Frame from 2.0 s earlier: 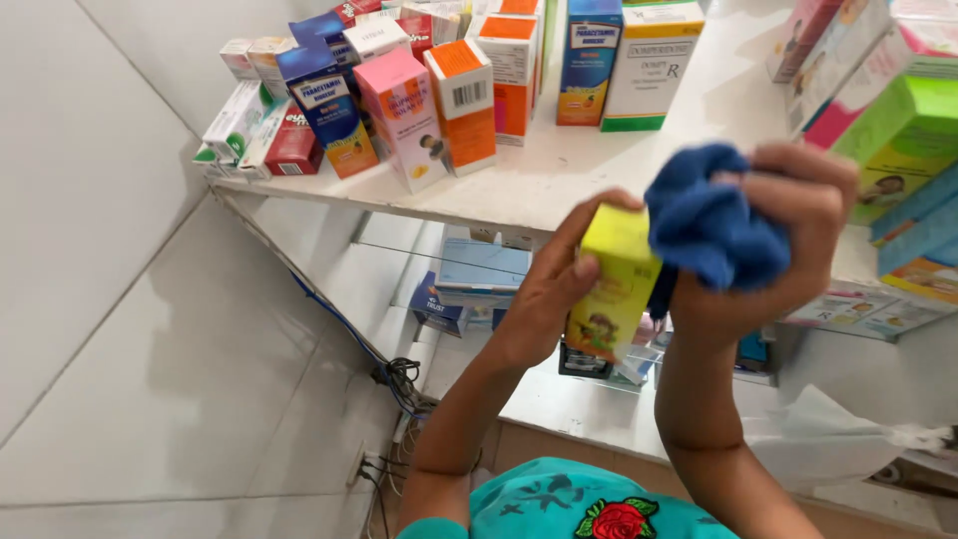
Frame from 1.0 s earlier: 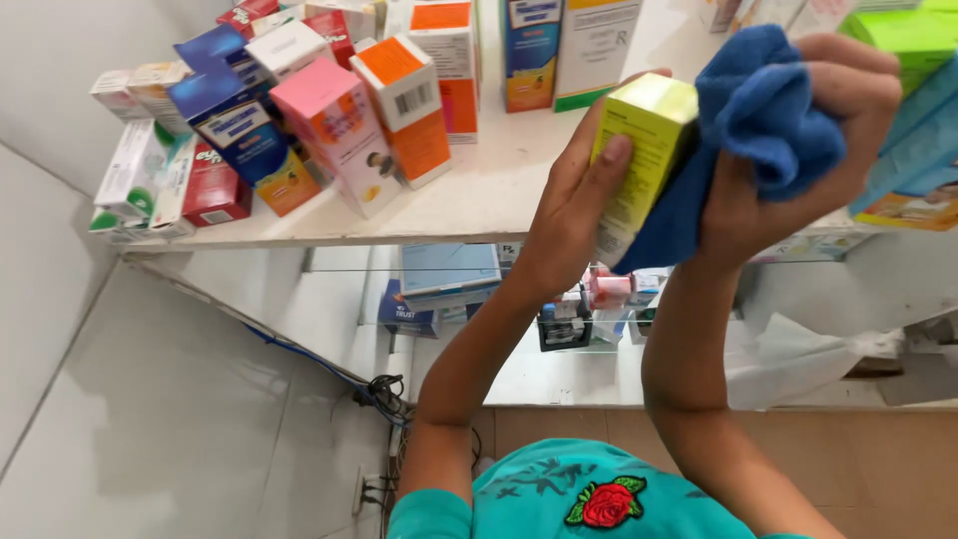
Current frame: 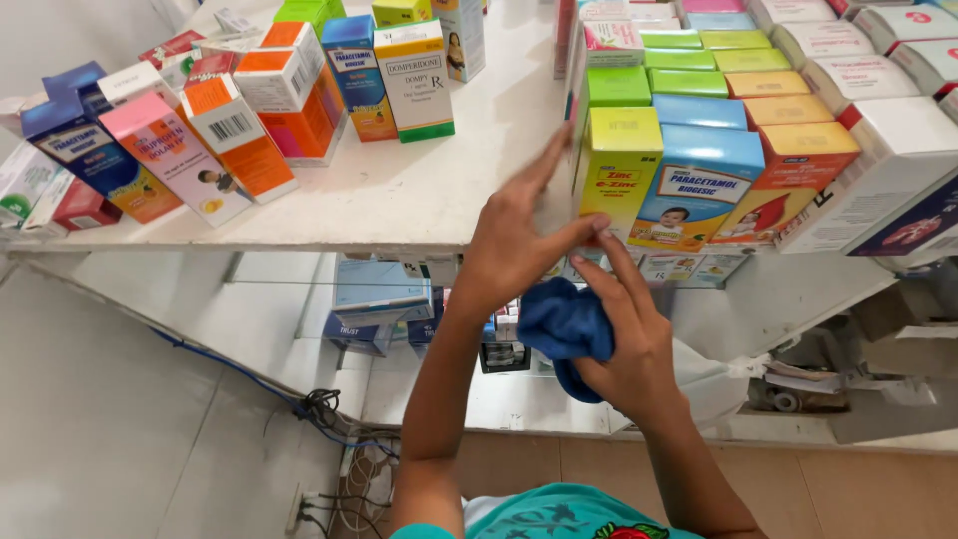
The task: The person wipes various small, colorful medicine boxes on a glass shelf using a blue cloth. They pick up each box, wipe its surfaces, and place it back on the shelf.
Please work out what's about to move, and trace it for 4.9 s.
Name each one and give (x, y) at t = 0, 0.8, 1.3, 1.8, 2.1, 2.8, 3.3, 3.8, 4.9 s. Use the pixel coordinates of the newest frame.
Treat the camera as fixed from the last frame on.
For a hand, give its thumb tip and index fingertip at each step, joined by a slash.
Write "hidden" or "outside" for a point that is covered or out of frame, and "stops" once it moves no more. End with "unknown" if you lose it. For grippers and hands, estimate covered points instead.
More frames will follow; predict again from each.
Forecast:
blue cloth: (567, 329) (583, 321) (595, 305) (588, 246) (563, 1) outside outside (423, 224) (480, 366)
yellow-green zinc medicine box: (618, 168) (616, 160) (595, 149) stops
pink medicine box with round blue logo: hidden hidden hidden outside outside outside outside (319, 119) (316, 123)
pale blue Ambroxol medicine box: (463, 37) (463, 37) (463, 37) (463, 37) (463, 37) (475, 0) outside (421, 211) (498, 278)
left hand: (609, 223)/(563, 116) (613, 210)/(565, 125) (543, 219)/(517, 135) (265, 6)/outside outside outside outside (266, 117)/(312, 51) (459, 311)/(474, 258)
right hand: (562, 335)/(578, 260) (565, 329)/(603, 253) (566, 311)/(589, 285) (571, 144)/(542, 76) (562, 1)/outside outside outside (467, 201)/(331, 141) (482, 349)/(479, 338)

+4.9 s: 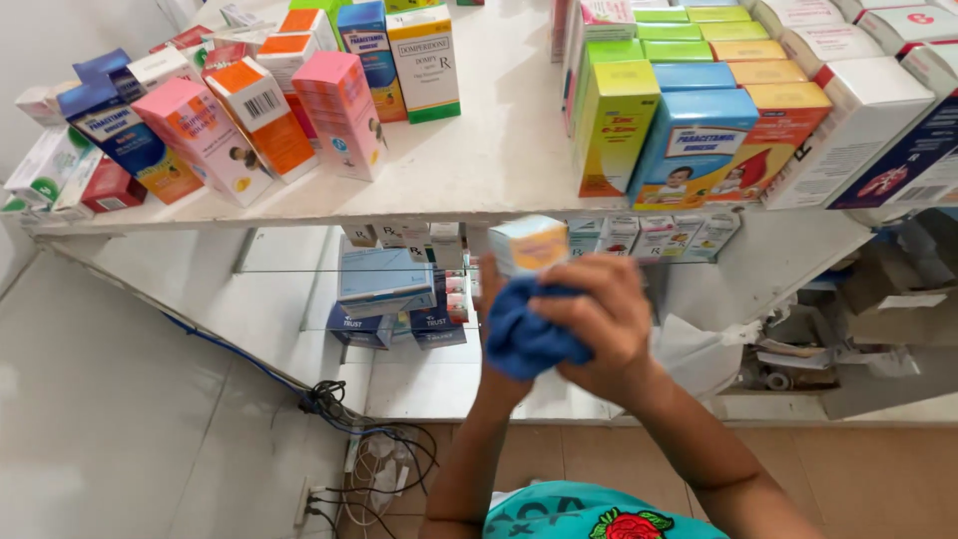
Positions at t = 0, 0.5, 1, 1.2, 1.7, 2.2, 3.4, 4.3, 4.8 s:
blue cloth: (531, 329) (653, 270) (540, 274) (488, 280) (456, 240) (398, 227) (545, 183) (502, 223) (775, 163)
pale blue Ambroxol medicine box: (528, 255) (612, 309) (509, 268) (480, 253) (431, 217) (437, 168) (535, 271) (533, 133) (529, 118)
left hand: (506, 278)/(512, 231) (614, 317)/(590, 247) (509, 283)/(479, 218) (447, 254)/(428, 196) (357, 227)/(370, 183) (368, 196)/(385, 138) (501, 284)/(454, 254) (505, 155)/(472, 66) (500, 113)/(518, 29)
right hand: (533, 313)/(530, 302) (639, 265)/(648, 261) (516, 265)/(529, 244) (473, 255)/(483, 253) (471, 204)/(487, 211) (379, 196)/(414, 202) (521, 217)/(515, 198) (489, 221)/(501, 169) (772, 181)/(788, 103)

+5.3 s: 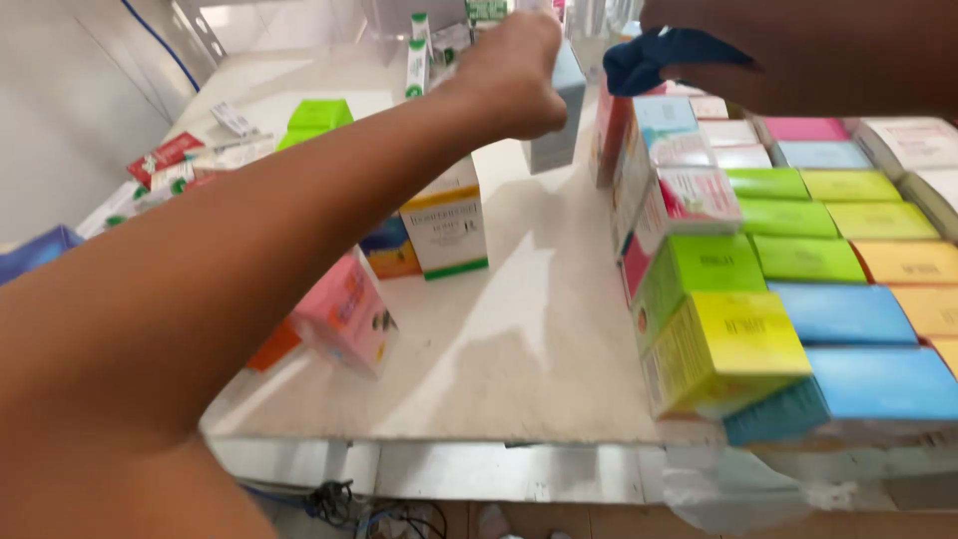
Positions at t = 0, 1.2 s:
left hand: (538, 115)/(545, 73) (317, 358)/(318, 275)

